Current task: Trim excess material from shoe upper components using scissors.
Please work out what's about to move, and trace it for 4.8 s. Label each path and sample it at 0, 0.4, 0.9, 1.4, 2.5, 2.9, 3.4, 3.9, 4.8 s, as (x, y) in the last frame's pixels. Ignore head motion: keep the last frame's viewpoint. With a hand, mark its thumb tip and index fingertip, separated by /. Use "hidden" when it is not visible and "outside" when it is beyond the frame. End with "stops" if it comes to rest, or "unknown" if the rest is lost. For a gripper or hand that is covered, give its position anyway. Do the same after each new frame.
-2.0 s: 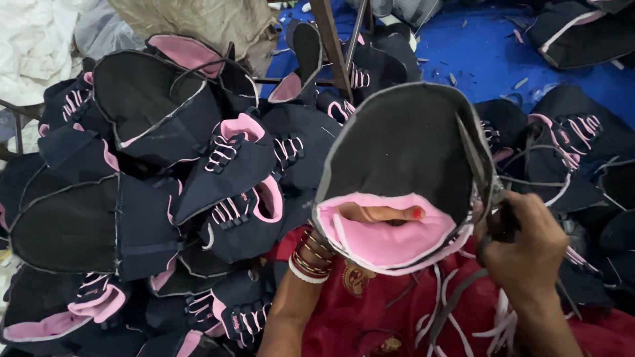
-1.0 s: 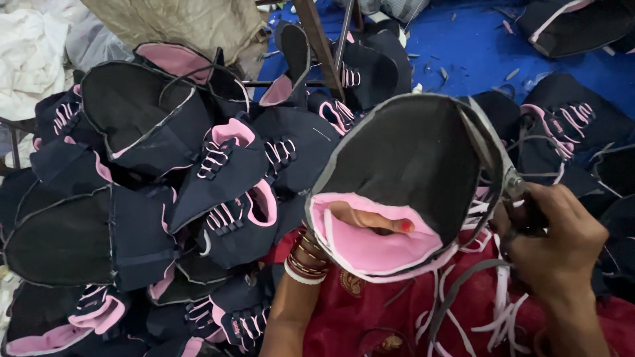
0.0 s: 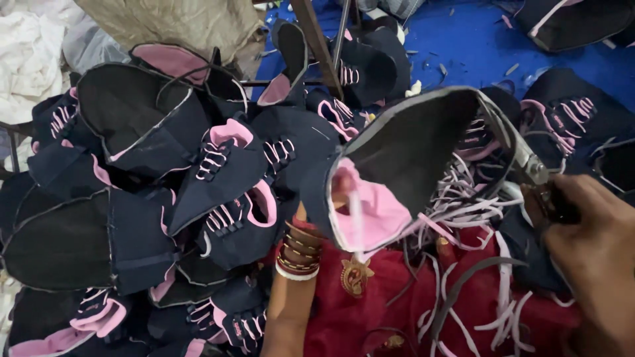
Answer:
metal scissors with black handles: (532, 171) (509, 175) (509, 182) (499, 188) (496, 197) (499, 199) (496, 209) (528, 187) (585, 183)
navy shoe upper with pink lining: (392, 171) (384, 174) (381, 183) (363, 183) (391, 208) (391, 213) (395, 231) (387, 142) hidden
left hand: (350, 186)/(349, 172) (332, 160)/(330, 158) (331, 162)/(328, 162) (333, 175)/(325, 165) (321, 199)/(319, 180) (310, 197)/(310, 174) (363, 159)/(373, 118) (360, 171)/(372, 127) unknown
right hand: (531, 205)/(544, 183) (502, 199)/(525, 180) (504, 210)/(523, 186) (505, 220)/(519, 192) (517, 212)/(527, 192) (524, 217)/(528, 197) (526, 229)/(523, 205) (489, 219)/(508, 203) (534, 207)/(548, 198)

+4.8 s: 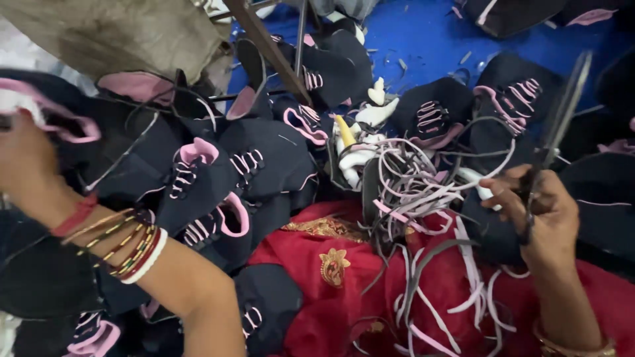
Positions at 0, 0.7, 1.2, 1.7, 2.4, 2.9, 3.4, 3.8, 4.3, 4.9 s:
metal scissors with black handles: (544, 159) (581, 151) (576, 152) (543, 153) (507, 138) (477, 154) (449, 184) (428, 202) (424, 220) (425, 225)
navy shoe upper with pink lining: (345, 48) (345, 48) (345, 48) (355, 81) (481, 225) (408, 235) (351, 249) (335, 241) (310, 262) (339, 262)
navy shoe upper with pink laces: (516, 94) (527, 88) (542, 83) stops
right hand: (499, 188)/(512, 177) (525, 175)/(540, 165) (521, 178)/(536, 169) (503, 179)/(515, 167) (476, 178)/(478, 160) (447, 197)/(442, 186) (418, 223)/(431, 201) (422, 236)/(440, 203) (440, 245)/(445, 209) (432, 246)/(437, 223)

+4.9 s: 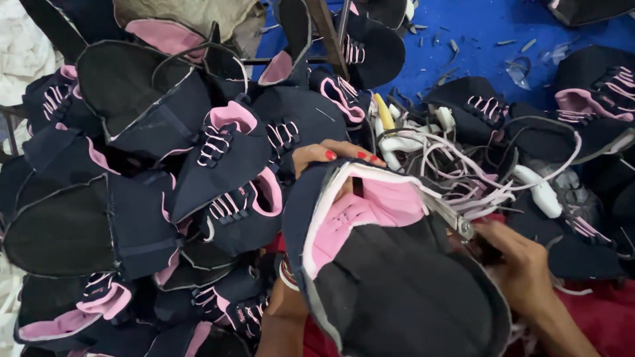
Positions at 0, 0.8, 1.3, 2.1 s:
metal scissors with black handles: (460, 227) (467, 230) (476, 227) (472, 216)
navy shoe upper with pink lining: (392, 263) (402, 273) (401, 267) (407, 248)
left hand: (330, 188)/(333, 163) (347, 202)/(355, 166) (361, 155)/(384, 158) (375, 190)/(392, 160)
right hand: (465, 250)/(474, 227) (471, 249)/(491, 220) (500, 250)/(499, 224) (470, 244)/(496, 212)

